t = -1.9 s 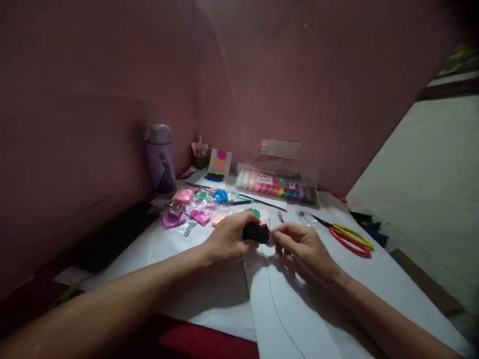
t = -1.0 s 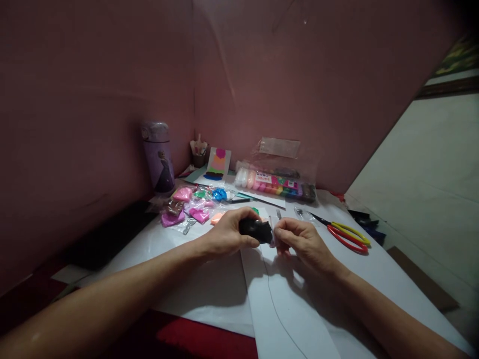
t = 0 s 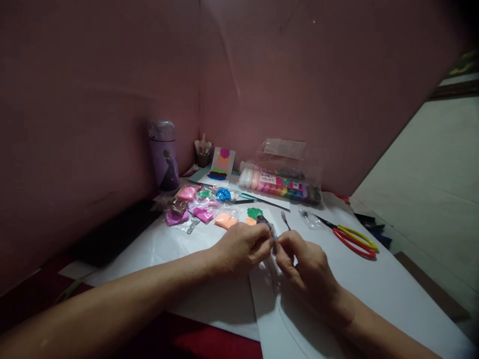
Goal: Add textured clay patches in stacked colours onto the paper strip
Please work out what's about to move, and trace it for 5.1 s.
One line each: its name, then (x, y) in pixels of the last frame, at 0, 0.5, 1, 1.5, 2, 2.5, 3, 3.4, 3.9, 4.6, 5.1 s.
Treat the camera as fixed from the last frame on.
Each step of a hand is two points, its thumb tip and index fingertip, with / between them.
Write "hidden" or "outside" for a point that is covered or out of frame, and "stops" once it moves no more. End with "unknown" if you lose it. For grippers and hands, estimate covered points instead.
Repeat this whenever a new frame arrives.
small plastic bag of black clay: (266, 225) (263, 226) (271, 231) (260, 231) (259, 237) stops
left hand: (268, 244)/(260, 251) (259, 238)/(253, 246) (271, 232)/(264, 241) (273, 232)/(267, 228) (268, 234)/(266, 230) (265, 234)/(262, 232) (265, 237)/(263, 233) (266, 229)/(263, 226) (271, 230)/(268, 228) (266, 228)/(262, 226) (268, 230)/(265, 228)
right hand: (280, 247)/(280, 257) (284, 239)/(283, 243) (280, 239)/(269, 229) (279, 237)/(273, 221) (272, 243)/(270, 238) (270, 244)/(267, 244) (274, 249)/(262, 240) (273, 247)/(264, 234) (273, 250)/(272, 247) (277, 240)/(268, 232) (273, 241)/(273, 240)

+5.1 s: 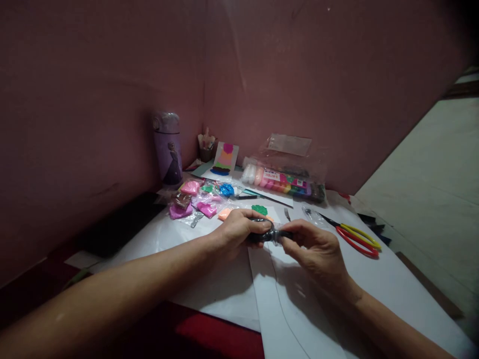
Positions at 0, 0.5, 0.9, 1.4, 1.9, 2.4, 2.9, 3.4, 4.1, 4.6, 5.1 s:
small plastic bag of black clay: (262, 232) (254, 220) (255, 220) (255, 220) (253, 219) (257, 224) (260, 224) (257, 218) (258, 220) (259, 223) (256, 217)
small lump of black clay: (283, 234) (291, 215) (296, 220) (293, 222) (295, 218) (302, 226) (303, 228) (300, 243) (301, 240) (292, 245) (304, 237)
left hand: (274, 225)/(271, 224) (260, 215)/(257, 212) (263, 214)/(258, 211) (265, 215)/(260, 211) (264, 213)/(260, 209) (268, 217)/(264, 214) (271, 219)/(266, 214) (264, 211)/(261, 205) (269, 213)/(264, 209) (274, 220)/(265, 214) (270, 213)/(262, 203)
right hand: (280, 237)/(279, 235) (298, 216)/(295, 206) (289, 221)/(293, 219) (309, 203)/(284, 212) (295, 216)/(290, 216) (288, 223)/(289, 224) (288, 224)/(292, 225) (285, 238)/(275, 219) (286, 239)/(276, 216) (276, 243)/(268, 218) (286, 236)/(282, 222)

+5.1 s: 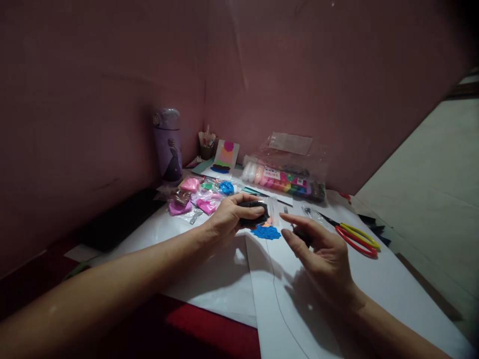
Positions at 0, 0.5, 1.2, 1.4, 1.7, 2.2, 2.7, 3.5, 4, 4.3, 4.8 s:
small plastic bag of black clay: (254, 213) (264, 221) (259, 240) (258, 243) (255, 246) (244, 263) (241, 273) (239, 269) stops
small lump of black clay: (302, 234) (302, 230) (293, 217) (290, 223) (290, 221) (279, 224) (274, 232) (281, 224) (281, 229) stops
left hand: (268, 210)/(261, 200) (273, 224)/(262, 211) (278, 230)/(277, 229) (277, 234)/(279, 232) (278, 242)/(278, 234) (284, 235)/(277, 234) (276, 237)/(269, 240) (277, 222)/(273, 232) (281, 226)/(277, 234) (280, 224)/(274, 239) (270, 227)/(267, 228)
right hand: (284, 233)/(281, 219) (285, 226)/(286, 230) (298, 213)/(287, 203) (293, 219)/(286, 216) (299, 209)/(285, 215) (282, 227)/(279, 219) (280, 235)/(274, 230) (289, 223)/(285, 218) (283, 231)/(283, 224) (280, 233)/(280, 226) (281, 228)/(281, 226)

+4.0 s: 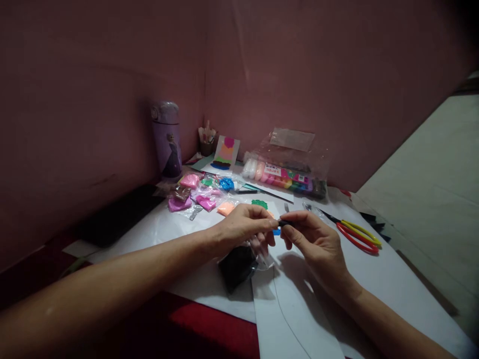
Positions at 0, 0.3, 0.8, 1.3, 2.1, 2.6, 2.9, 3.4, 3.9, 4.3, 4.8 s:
left hand: (283, 221)/(278, 230) (282, 220)/(275, 235) (271, 223)/(268, 224) (286, 227)/(273, 228) (274, 220)/(269, 226) (273, 216)/(267, 224) (270, 216)/(267, 224) (280, 235)/(271, 238) (275, 233)/(271, 242) (275, 229)/(273, 232) (274, 213)/(269, 223)
right hand: (284, 227)/(284, 220) (281, 228)/(282, 221) (283, 224)/(282, 222) (279, 226)/(275, 220) (284, 216)/(279, 223) (290, 211)/(277, 217) (280, 221)/(272, 213) (279, 221)/(272, 214) (281, 221)/(273, 217) (277, 228)/(278, 221) (282, 221)/(284, 215)

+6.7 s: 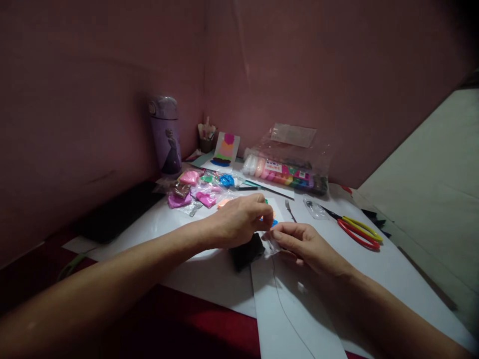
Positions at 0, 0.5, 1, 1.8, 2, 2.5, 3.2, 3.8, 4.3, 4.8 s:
small plastic bag of black clay: (248, 251) (260, 244) (262, 237) (274, 243) (275, 242) (279, 240) (268, 235) (267, 233) (268, 234) (272, 232)
small lump of black clay: (287, 242) (292, 240) (297, 238) (297, 240) (300, 235) (301, 235) (292, 240) (294, 238) (295, 235) (302, 229)
white paper strip with coloured clay patches: (282, 275) (282, 275) (293, 270) stops
left hand: (266, 222)/(266, 231) (276, 224)/(273, 234) (271, 200)/(283, 202) (274, 231)/(272, 237) (271, 236)/(276, 242) (263, 232)/(273, 240) (269, 225)/(275, 225) (276, 219)/(275, 216) (277, 218)/(270, 219) (274, 223)/(271, 218)
right hand: (270, 232)/(270, 244) (275, 227)/(283, 236) (278, 231)/(279, 242) (279, 231)/(278, 239) (281, 227)/(281, 236) (281, 227)/(282, 236) (271, 234)/(267, 234) (274, 234)/(275, 240) (273, 233)/(274, 234) (283, 223)/(286, 229)

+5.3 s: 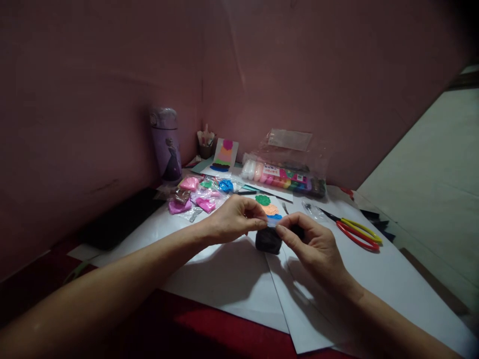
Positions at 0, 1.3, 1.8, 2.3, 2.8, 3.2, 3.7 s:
small plastic bag of black clay: (268, 238) (267, 247) (271, 242) (271, 238) (269, 238) (236, 191) (212, 187)
small lump of black clay: (297, 231) (297, 237) (301, 231) (303, 229) (305, 228) (297, 219) hidden
left hand: (267, 225)/(266, 226) (268, 232)/(269, 234) (272, 223)/(270, 227) (272, 217)/(265, 221) (271, 219)/(267, 222) (231, 174)/(230, 180) (255, 205)/(261, 195)
right hand: (278, 226)/(281, 232) (278, 233)/(282, 241) (282, 227)/(286, 235) (286, 221)/(286, 229) (284, 221)/(290, 231) (286, 215)/(286, 213) (312, 197)/(303, 203)

